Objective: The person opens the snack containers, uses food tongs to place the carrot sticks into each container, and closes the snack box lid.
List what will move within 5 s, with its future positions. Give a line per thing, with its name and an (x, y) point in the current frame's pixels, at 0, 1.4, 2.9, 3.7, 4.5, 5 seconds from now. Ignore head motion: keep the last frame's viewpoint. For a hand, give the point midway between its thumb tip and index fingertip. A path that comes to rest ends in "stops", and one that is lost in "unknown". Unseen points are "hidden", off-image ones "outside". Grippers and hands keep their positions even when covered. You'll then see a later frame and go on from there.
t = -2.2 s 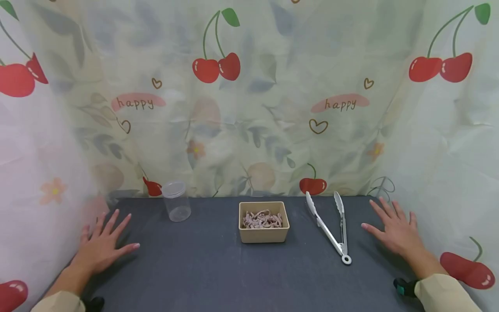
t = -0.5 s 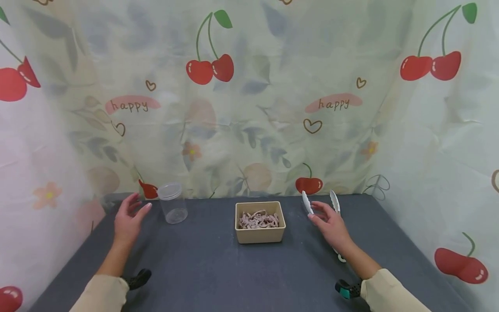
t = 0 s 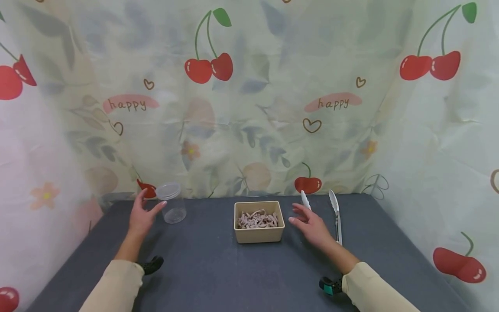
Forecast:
clear plastic jar: (172, 206) (172, 206) (195, 210) (205, 219) (214, 222) (217, 222)
round clear plastic lid: (168, 191) (168, 190) (190, 194) (201, 204) (211, 206) (215, 207)
left hand: (159, 193) (171, 192) (193, 198) (203, 208) (213, 210) (217, 212)
right hand: (289, 210) (279, 214) stops

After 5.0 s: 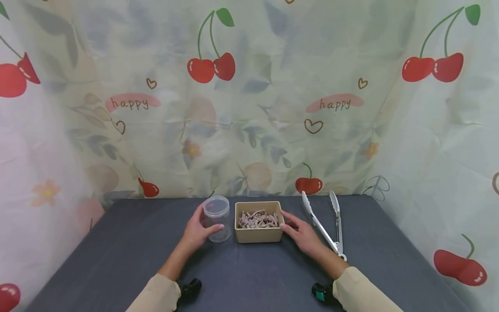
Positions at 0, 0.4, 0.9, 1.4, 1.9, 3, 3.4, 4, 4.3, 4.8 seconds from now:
right hand: (280, 216) (279, 215) (279, 216) (280, 215) (278, 213) (256, 187) (241, 191) (224, 202) (221, 204) (221, 206)

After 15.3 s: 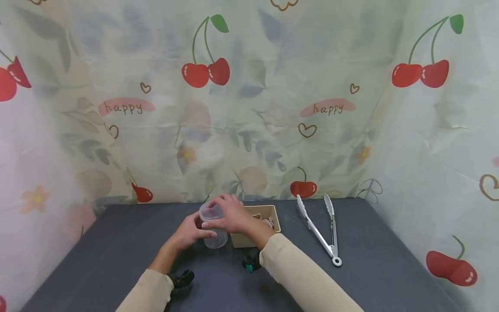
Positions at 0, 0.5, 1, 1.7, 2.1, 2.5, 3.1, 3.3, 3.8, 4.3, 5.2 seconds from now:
round clear plastic lid: (212, 211) (212, 212) (213, 212) (212, 211) (213, 212) (212, 212) (212, 210) (212, 208) (213, 205) (219, 200) (232, 214)
right hand: (208, 214) (208, 214) (210, 214) (214, 211) (213, 213) (212, 211) (211, 208) (212, 207) (214, 204) (221, 201) (234, 215)

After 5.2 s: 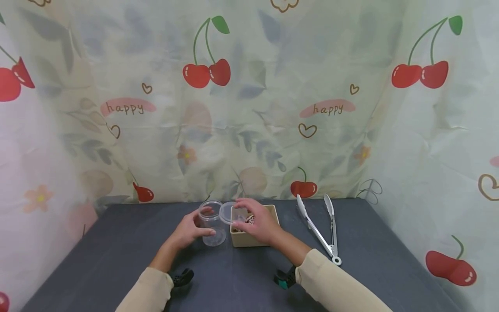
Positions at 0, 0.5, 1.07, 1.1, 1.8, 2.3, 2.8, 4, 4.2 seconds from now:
round clear plastic lid: (232, 213) (239, 232) (243, 249) (244, 250) (246, 262) (248, 265) stops
right hand: (234, 214) (239, 230) (246, 247) (246, 248) (248, 259) (252, 264) (252, 267) (284, 243) (291, 239)

